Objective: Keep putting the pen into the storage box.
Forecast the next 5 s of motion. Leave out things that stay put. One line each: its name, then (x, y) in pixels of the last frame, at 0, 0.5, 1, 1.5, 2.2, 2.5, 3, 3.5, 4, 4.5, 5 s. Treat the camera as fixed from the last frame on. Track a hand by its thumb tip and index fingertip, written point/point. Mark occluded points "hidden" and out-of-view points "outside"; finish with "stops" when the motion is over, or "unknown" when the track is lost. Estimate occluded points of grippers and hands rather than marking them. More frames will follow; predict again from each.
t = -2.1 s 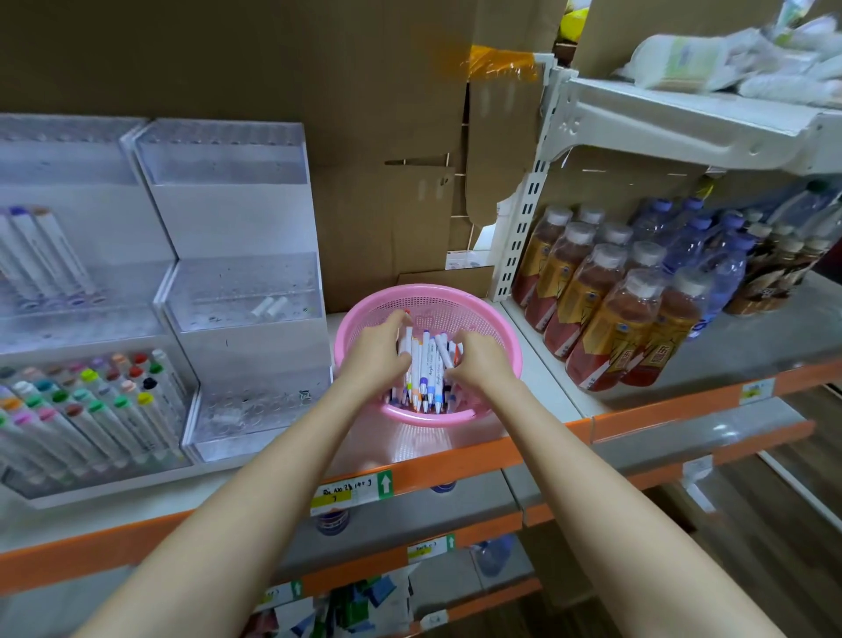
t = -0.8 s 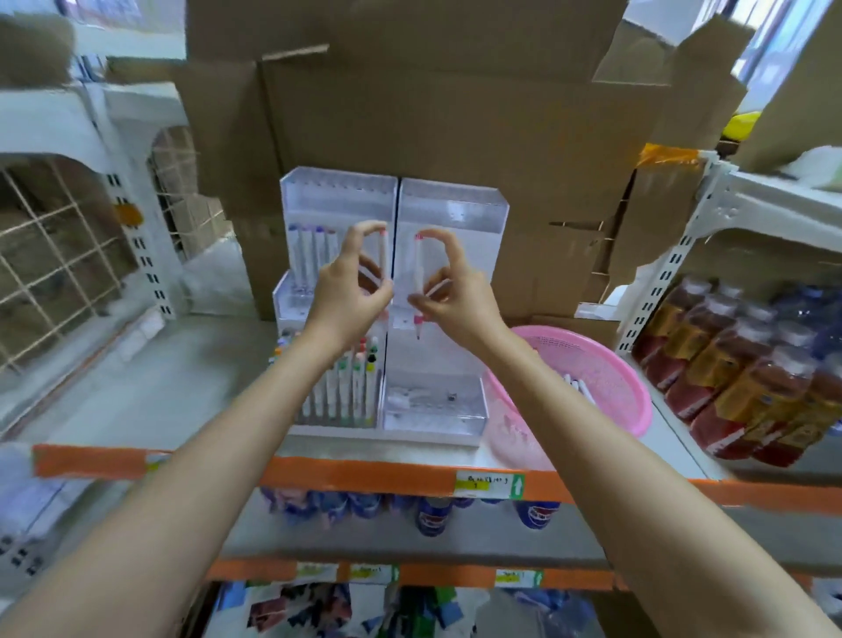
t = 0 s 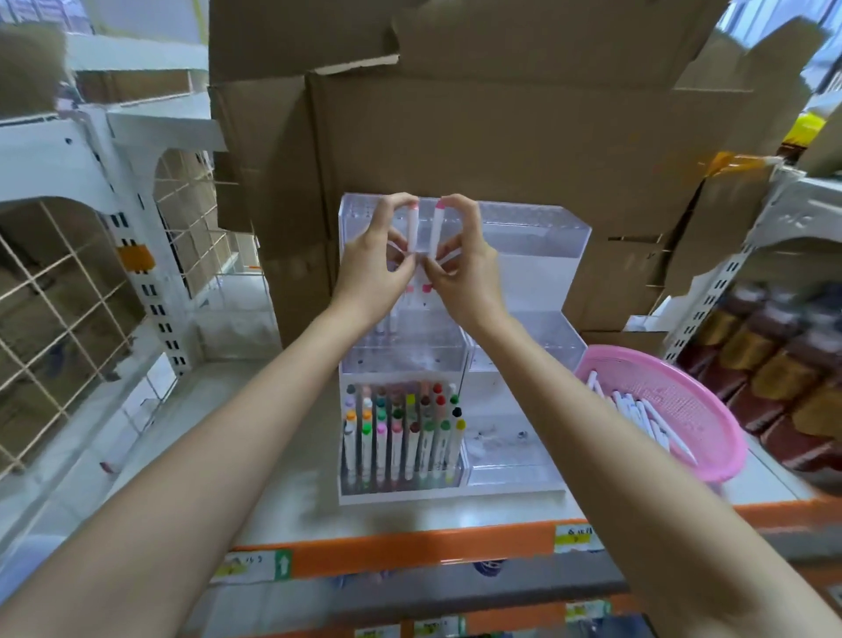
white marker with coral-pink cap: (412, 243) (413, 257) (411, 273) (409, 285) (408, 296) stops
white marker with bright pink cap: (434, 246) (432, 256) (427, 256) (427, 259) (423, 273) (421, 288) (421, 293) stops
left hand: (417, 250)/(413, 198) (419, 258)/(416, 216) (413, 265)/(414, 238) (410, 265)/(407, 250) (398, 278)/(405, 264) (381, 289)/(401, 258) (378, 294)/(401, 260) (378, 294)/(401, 260) (380, 291)/(402, 259) (393, 296)/(407, 257) (580, 367)/(573, 326)
right hand: (429, 255)/(443, 205) (430, 259)/(439, 215) (425, 261)/(433, 215) (422, 262)/(434, 221) (424, 269)/(430, 237) (423, 271)/(427, 254) (424, 275)/(429, 259) (425, 282)/(427, 266) (427, 274)/(425, 267) (434, 295)/(434, 254) (598, 360)/(592, 323)

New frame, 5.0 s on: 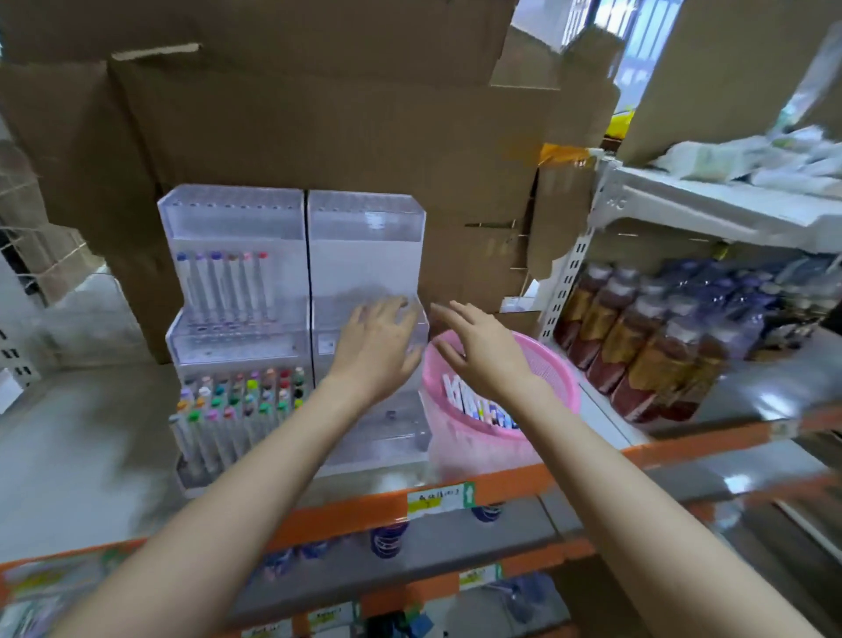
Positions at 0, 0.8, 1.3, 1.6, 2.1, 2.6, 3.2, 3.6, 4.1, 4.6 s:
white marker with pale pink cap: hidden hidden hidden hidden hidden (493, 377) (486, 338) (453, 313) (286, 282) (254, 240)
white marker with light blue cap: hidden hidden hidden hidden hidden (520, 384) (509, 349) (470, 315) (340, 282) (284, 247)
left hand: (419, 343)/(416, 305) (468, 400)/(468, 395) (496, 399)/(482, 403) (500, 377)/(485, 401) (490, 379)/(470, 391) (493, 386)/(486, 386) (487, 347)/(498, 312) (455, 321)/(464, 276) (293, 278)/(281, 230) (263, 239)/(248, 191)
right hand: (438, 335)/(436, 302) (510, 399)/(506, 396) (505, 393)/(506, 384) (502, 401)/(508, 391) (507, 406)/(515, 398) (516, 395)/(526, 393) (508, 359)/(505, 353) (468, 323)/(468, 308) (338, 287)/(339, 249) (282, 250)/(277, 203)

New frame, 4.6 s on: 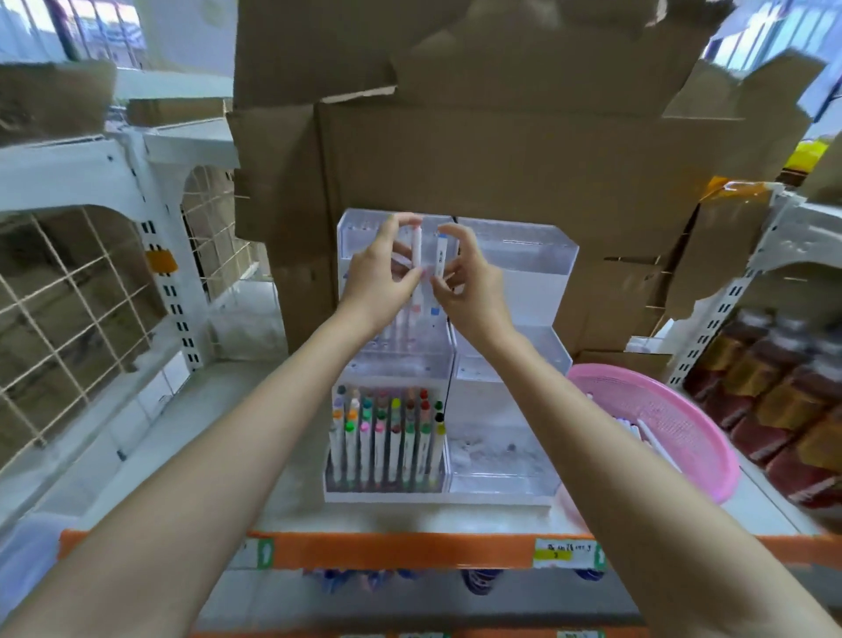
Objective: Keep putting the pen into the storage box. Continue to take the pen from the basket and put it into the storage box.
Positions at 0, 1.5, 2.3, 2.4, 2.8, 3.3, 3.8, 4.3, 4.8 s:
white marker with pale pink cap: (417, 264) (430, 303) stops
white marker with light blue cap: (439, 272) (446, 283) (441, 287) (442, 287) (438, 299) (438, 309) stops
left hand: (426, 264)/(420, 219) (434, 278)/(430, 273) (409, 302)/(422, 276) (407, 303)/(422, 276) (397, 304)/(412, 275) (393, 307)/(408, 279) (400, 320)/(408, 285) (539, 386)/(525, 358) (639, 446)/(639, 412)
right hand: (436, 274)/(439, 231) (440, 285)/(448, 246) (440, 286)/(445, 250) (441, 286)/(443, 251) (440, 295)/(438, 267) (440, 297)/(442, 278) (434, 309)/(443, 266) (543, 376)/(543, 331) (645, 441)/(638, 400)

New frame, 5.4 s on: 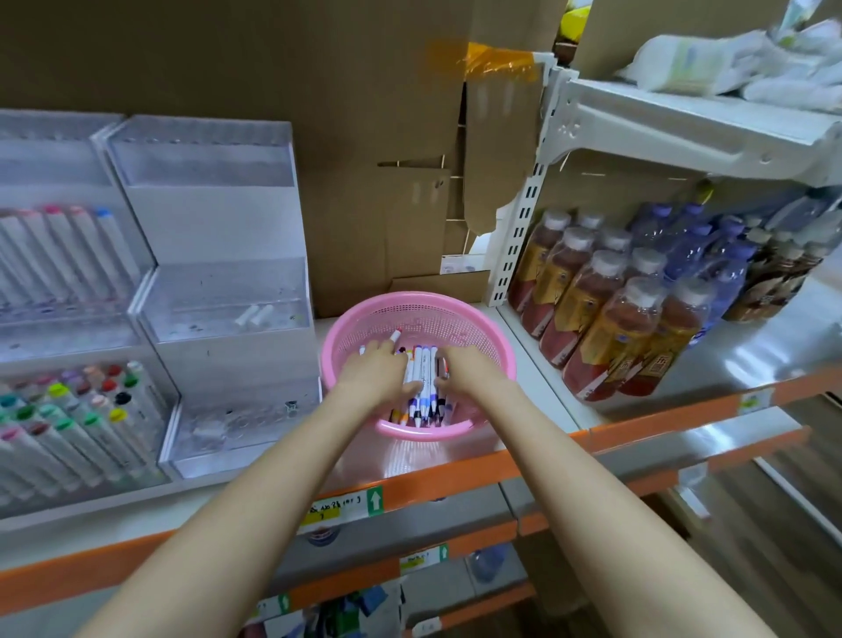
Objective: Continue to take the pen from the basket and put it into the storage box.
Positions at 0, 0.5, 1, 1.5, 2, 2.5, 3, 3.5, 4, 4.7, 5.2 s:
white marker with dark purple cap: hidden hidden (410, 377) (405, 339) (299, 315) outside outside outside outside outside outside
white marker with pale lilac cap: hidden hidden (434, 372) (442, 346) (337, 310) (72, 250) outside outside outside outside outside
left hand: (418, 379)/(402, 365) (433, 384)/(417, 378) (440, 383)/(411, 394) (406, 336)/(408, 314) (298, 307)/(289, 256) outside outside outside outside outside outside
right hand: (443, 378)/(436, 367) (440, 374)/(436, 361) (435, 379)/(439, 369) (444, 358)/(442, 304) (342, 329)/(319, 267) (54, 266)/(23, 177) outside outside outside outside outside

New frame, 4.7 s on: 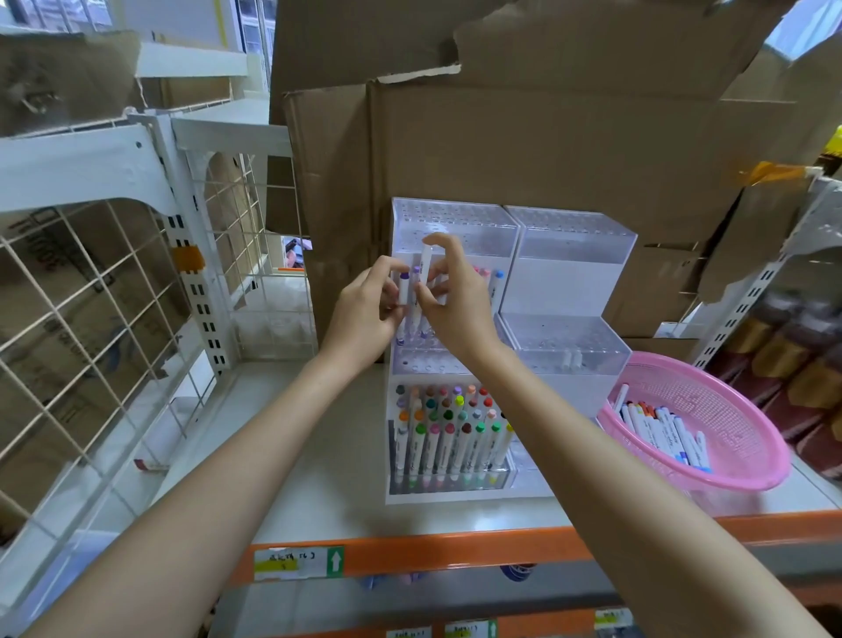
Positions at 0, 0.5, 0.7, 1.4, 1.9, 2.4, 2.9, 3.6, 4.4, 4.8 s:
white marker with pale lilac cap: (422, 287) (415, 301) (416, 303) (416, 307) (416, 316) stops
white marker with orange cap: hidden hidden hidden hidden hidden hidden hidden hidden (659, 428) (656, 408)
left hand: (405, 307)/(407, 273) (382, 311)/(398, 271) (383, 315)/(400, 265) (384, 315)/(406, 263) (397, 315)/(414, 265) (454, 323)/(464, 273) (687, 409)/(691, 371) (664, 435)/(649, 406) (652, 434)/(642, 420) (663, 416)/(650, 389)
right hand: (417, 282)/(423, 241) (414, 297)/(415, 258) (415, 296)/(417, 259) (418, 289)/(419, 265) (422, 298)/(422, 269) (487, 305)/(487, 268) (686, 395)/(678, 359) (679, 427)/(677, 406) (676, 439)/(683, 410) (682, 433)/(689, 431)

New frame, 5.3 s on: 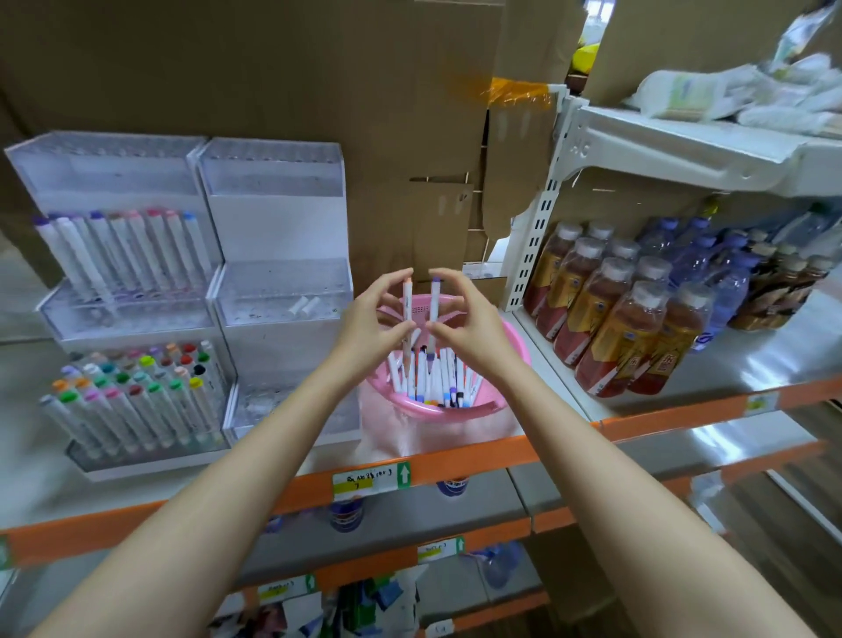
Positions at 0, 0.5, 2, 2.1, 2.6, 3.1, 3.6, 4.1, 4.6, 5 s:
white marker with orange cap: (408, 314) (194, 265) (72, 205) (75, 210) (83, 234) (103, 259) stops
white marker with violet-blue cap: (433, 314) (263, 262) (102, 211) (100, 210) (104, 220) (107, 229) (109, 234) (113, 249) (111, 252) (116, 259)
left hand: (412, 326)/(414, 270) (200, 260)/(178, 196) (75, 199)/(52, 147) (79, 203)/(53, 155) (71, 199)/(64, 179) (91, 231)/(85, 221) (88, 228)/(87, 221) (78, 251)/(82, 212) (59, 256)/(71, 213) (58, 255)/(72, 212)
right hand: (427, 327)/(431, 275) (253, 272)/(253, 207) (93, 203)/(91, 158) (87, 199)/(91, 157) (91, 210)/(94, 167) (101, 221)/(95, 178) (103, 228)/(99, 183) (110, 247)/(100, 205) (111, 246)/(102, 206) (115, 256)/(108, 218)

